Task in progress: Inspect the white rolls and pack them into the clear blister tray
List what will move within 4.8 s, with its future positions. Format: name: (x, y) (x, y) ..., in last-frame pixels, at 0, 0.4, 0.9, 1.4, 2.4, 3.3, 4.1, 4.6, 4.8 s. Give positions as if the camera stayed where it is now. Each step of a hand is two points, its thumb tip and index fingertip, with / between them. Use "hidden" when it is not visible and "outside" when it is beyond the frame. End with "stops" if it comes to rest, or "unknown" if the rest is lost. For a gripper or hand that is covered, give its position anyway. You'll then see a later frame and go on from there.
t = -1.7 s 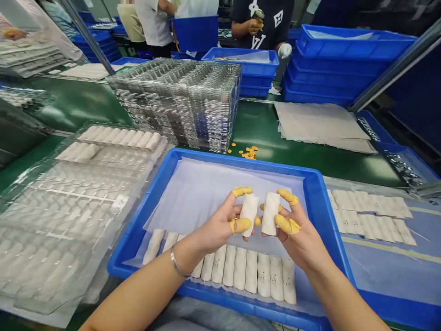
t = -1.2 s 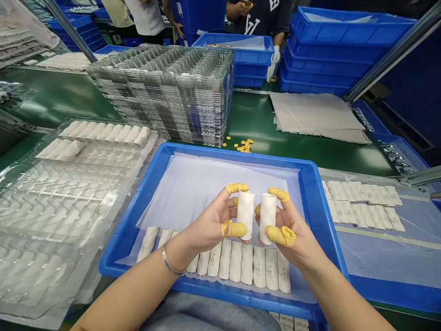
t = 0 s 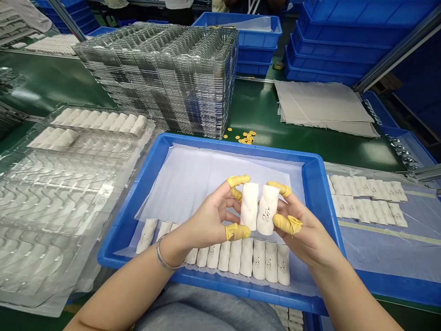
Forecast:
white roll: (249, 206) (250, 209) (247, 210) (250, 211) (240, 218) (250, 212) stops
white roll: (267, 210) (267, 214) (265, 217) (267, 215) (259, 219) (268, 217) stops
left hand: (255, 236)/(251, 182) (253, 248)/(254, 181) (252, 239)/(253, 188) (250, 224)/(253, 183) (249, 209)/(248, 199) (247, 213)/(252, 183) (247, 214)/(252, 187) (247, 210)/(251, 179) (250, 221)/(252, 183)
right hand: (274, 213)/(267, 186) (275, 216)/(269, 184) (273, 220)/(267, 186) (275, 218)/(271, 185) (266, 223)/(264, 190) (282, 219)/(273, 186) (277, 215)/(270, 185) stops

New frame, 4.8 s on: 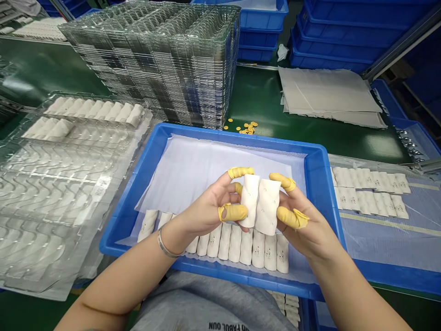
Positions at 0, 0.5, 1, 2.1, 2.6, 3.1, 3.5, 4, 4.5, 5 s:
white roll: (249, 200) (250, 201) (250, 203) (250, 200) (250, 202) (250, 203) (257, 200) (257, 206) (256, 208) (253, 206)
white roll: (267, 206) (268, 206) (269, 206) (267, 204) (267, 208) (268, 207) (278, 211) (277, 216) (277, 216) (275, 212)
left hand: (251, 211)/(253, 173) (248, 206)/(252, 172) (247, 210)/(254, 174) (247, 201)/(252, 168) (252, 217)/(256, 175) (251, 218)/(257, 175) (250, 213)/(264, 187) (250, 212)/(267, 194) (252, 213)/(266, 197) (252, 211)/(260, 197)
right hand: (278, 205)/(268, 176) (279, 206)/(272, 175) (281, 208)/(275, 175) (278, 205)/(276, 173) (270, 214)/(270, 178) (267, 214)/(269, 178) (267, 215)/(271, 195) (267, 216)/(268, 200) (266, 216)/(270, 199) (266, 217)/(275, 198)

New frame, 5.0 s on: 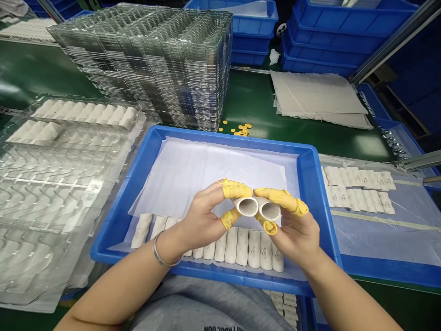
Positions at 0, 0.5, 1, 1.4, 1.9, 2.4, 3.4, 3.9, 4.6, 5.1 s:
white roll: (246, 206) (233, 191) (240, 199) (242, 204) (244, 207) (245, 205) (245, 205) (244, 207) (244, 202) (244, 203)
white roll: (268, 211) (269, 191) (253, 193) (258, 200) (261, 203) stops
left hand: (246, 211)/(253, 197) (235, 194)/(222, 183) (248, 203)/(243, 182) (250, 203)/(245, 174) (252, 213)/(252, 179) (246, 206)/(248, 177) (242, 202)/(247, 174) (245, 208)/(248, 176) (244, 204)/(249, 177) (242, 200)/(246, 172)
right hand: (260, 216)/(267, 197) (270, 199)/(280, 190) (252, 205)/(259, 181) (258, 206)/(264, 176) (267, 206)/(269, 178) (273, 203)/(270, 176) (272, 204)/(272, 175) (269, 210)/(269, 176) (267, 210)/(267, 175) (271, 206)/(270, 176)

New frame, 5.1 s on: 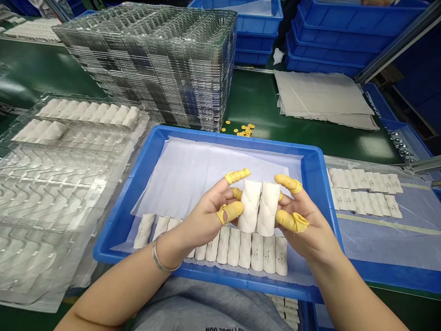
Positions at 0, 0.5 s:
left hand: (247, 203)/(251, 175) (253, 215)/(254, 177)

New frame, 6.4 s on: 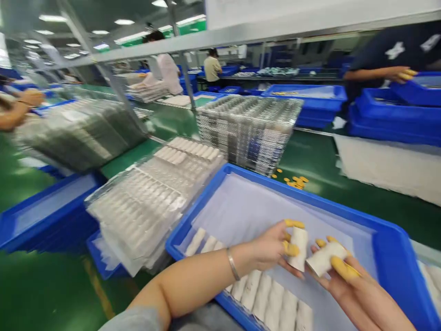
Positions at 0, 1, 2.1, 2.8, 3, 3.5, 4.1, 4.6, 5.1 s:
white roll: (298, 249) (310, 260) (316, 265) (317, 263) (315, 263) (317, 264) (317, 265) (309, 264) (312, 271)
white roll: (326, 258) (329, 268) (338, 276) (339, 273) (338, 272) (337, 273) (338, 276) (331, 276) (335, 280)
left hand: (315, 261)/(306, 228) (322, 277)/(313, 237) (321, 290)/(322, 234) (323, 267)/(326, 239) (317, 265)/(317, 233) (320, 266)/(317, 234) (318, 266)/(317, 237) (321, 273)/(312, 244) (318, 278)/(316, 251)
right hand: (320, 252)/(314, 239) (333, 274)/(322, 240) (351, 282)/(335, 241) (353, 274)/(329, 242) (351, 271)/(330, 239) (351, 273)/(332, 240) (353, 274)/(338, 244) (346, 282)/(337, 247) (346, 269)/(335, 253)

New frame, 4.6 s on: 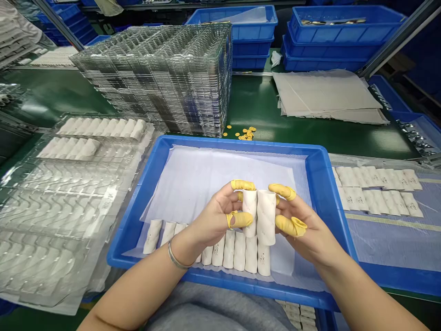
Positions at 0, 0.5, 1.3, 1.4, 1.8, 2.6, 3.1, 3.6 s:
left hand: (258, 219)/(253, 191) (257, 223)/(256, 197) (250, 209)/(254, 181) (250, 208)/(255, 182) (255, 217)/(256, 185) (258, 218)/(258, 185) (251, 211)/(254, 181) (255, 214)/(255, 180)
right hand: (277, 217)/(270, 187) (277, 205)/(271, 192) (279, 210)/(271, 181) (278, 208)/(271, 181) (279, 214)/(271, 183) (276, 216)/(265, 182) (281, 210)/(270, 180) (275, 214)/(269, 181)

